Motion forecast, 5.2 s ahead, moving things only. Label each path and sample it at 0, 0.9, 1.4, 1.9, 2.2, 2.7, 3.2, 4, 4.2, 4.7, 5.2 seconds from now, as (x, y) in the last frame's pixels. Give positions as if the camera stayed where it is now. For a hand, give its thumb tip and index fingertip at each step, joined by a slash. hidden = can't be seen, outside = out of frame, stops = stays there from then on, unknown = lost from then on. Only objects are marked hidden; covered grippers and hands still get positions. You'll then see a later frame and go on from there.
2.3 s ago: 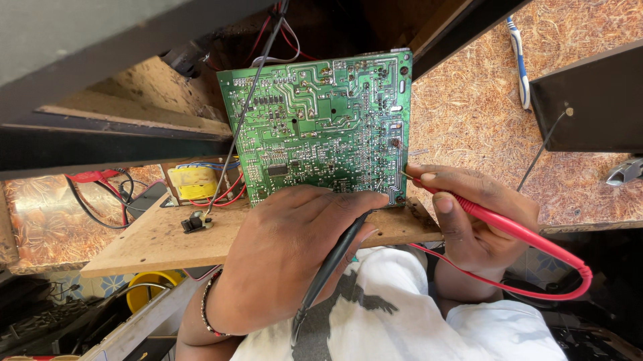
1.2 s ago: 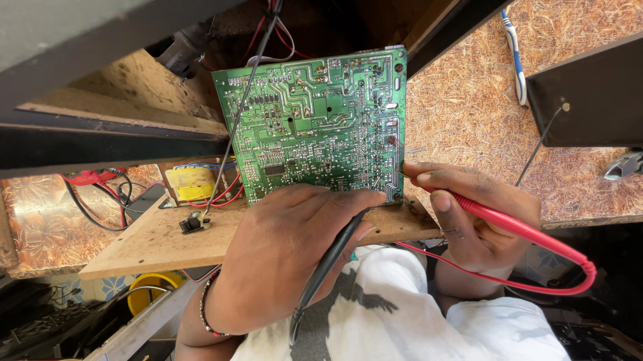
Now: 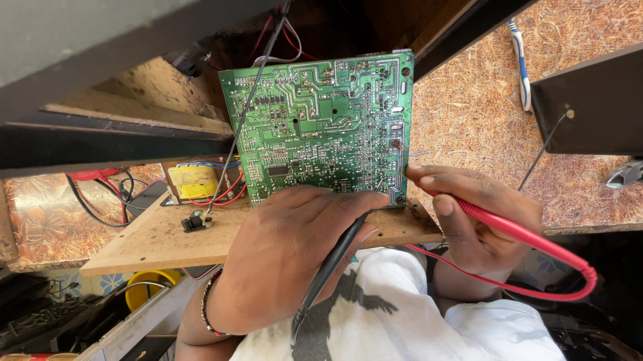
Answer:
red multimeter probe: (496, 223) (493, 226) (505, 228) (487, 224) (482, 226) (480, 227) (486, 225) (489, 226) (494, 225) (493, 223) (488, 222)
black multimeter probe: (336, 255) (338, 257) (337, 262) (336, 248) (366, 254) (363, 236) stops
left hand: (367, 228)/(383, 202) (366, 243)/(378, 210) (374, 247)/(382, 217) (375, 231)/(387, 201) (394, 225)/(406, 206) (392, 214)/(398, 186) (390, 213)/(397, 184) stops
right hand: (441, 194)/(429, 183) (455, 200)/(443, 174) (474, 209)/(458, 180) (450, 211)/(447, 187) (453, 207)/(452, 188) (451, 208)/(449, 188) (455, 208)/(447, 193) (446, 197)/(443, 193) stops

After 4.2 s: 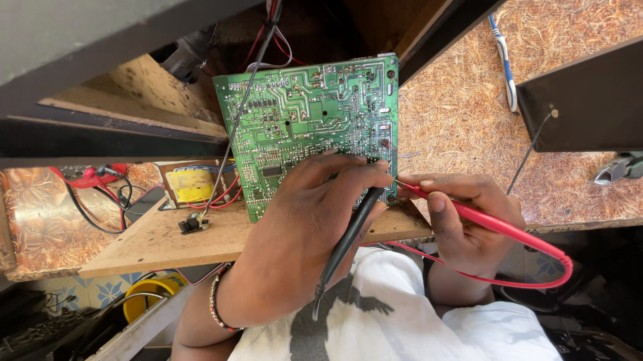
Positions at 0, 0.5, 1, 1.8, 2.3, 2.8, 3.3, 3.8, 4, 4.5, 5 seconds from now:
right hand: (435, 190)/(430, 189) (436, 192)/(431, 187) (436, 193)/(431, 188) (433, 191)/(430, 184) (433, 190)/(430, 187) (432, 194)/(427, 192) (431, 198)/(427, 194) (432, 198)/(426, 193) (433, 199)/(427, 194) (429, 200)/(422, 195) (426, 200)/(419, 197)

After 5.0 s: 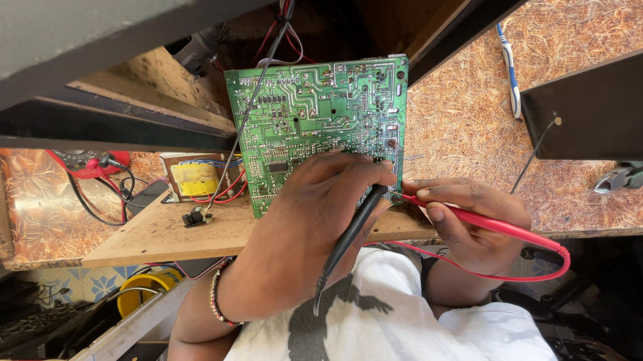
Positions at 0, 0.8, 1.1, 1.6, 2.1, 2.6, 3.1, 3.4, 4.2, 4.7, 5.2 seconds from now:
right hand: (430, 201)/(423, 198) (429, 203)/(423, 198) (430, 204)/(423, 198) (430, 204)/(424, 197) (430, 203)/(424, 197) (438, 196)/(436, 181) stops

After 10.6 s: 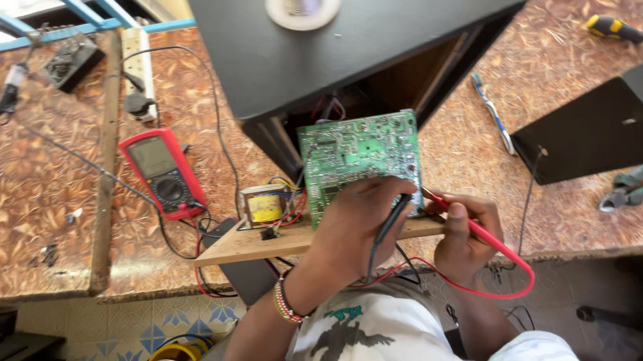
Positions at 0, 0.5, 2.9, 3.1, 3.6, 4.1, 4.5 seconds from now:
red multimeter probe: (476, 229) (476, 234) (543, 269) (562, 251) outside (583, 234) (490, 220)
black multimeter probe: (391, 220) (394, 232) (403, 216) (410, 221) (394, 218) (391, 206) (404, 210)
left hand: (410, 205)/(412, 191) (412, 220)/(419, 204) (419, 221)/(423, 198) (437, 214)/(440, 194) (421, 202)/(418, 184) (416, 192)/(421, 179) (412, 198)/(424, 172)
right hand: (458, 204)/(450, 200) (462, 207)/(457, 201) (508, 243)/(521, 219) (512, 244)/(527, 211) outside/(580, 181) (539, 230)/(534, 187) (461, 207)/(456, 194)

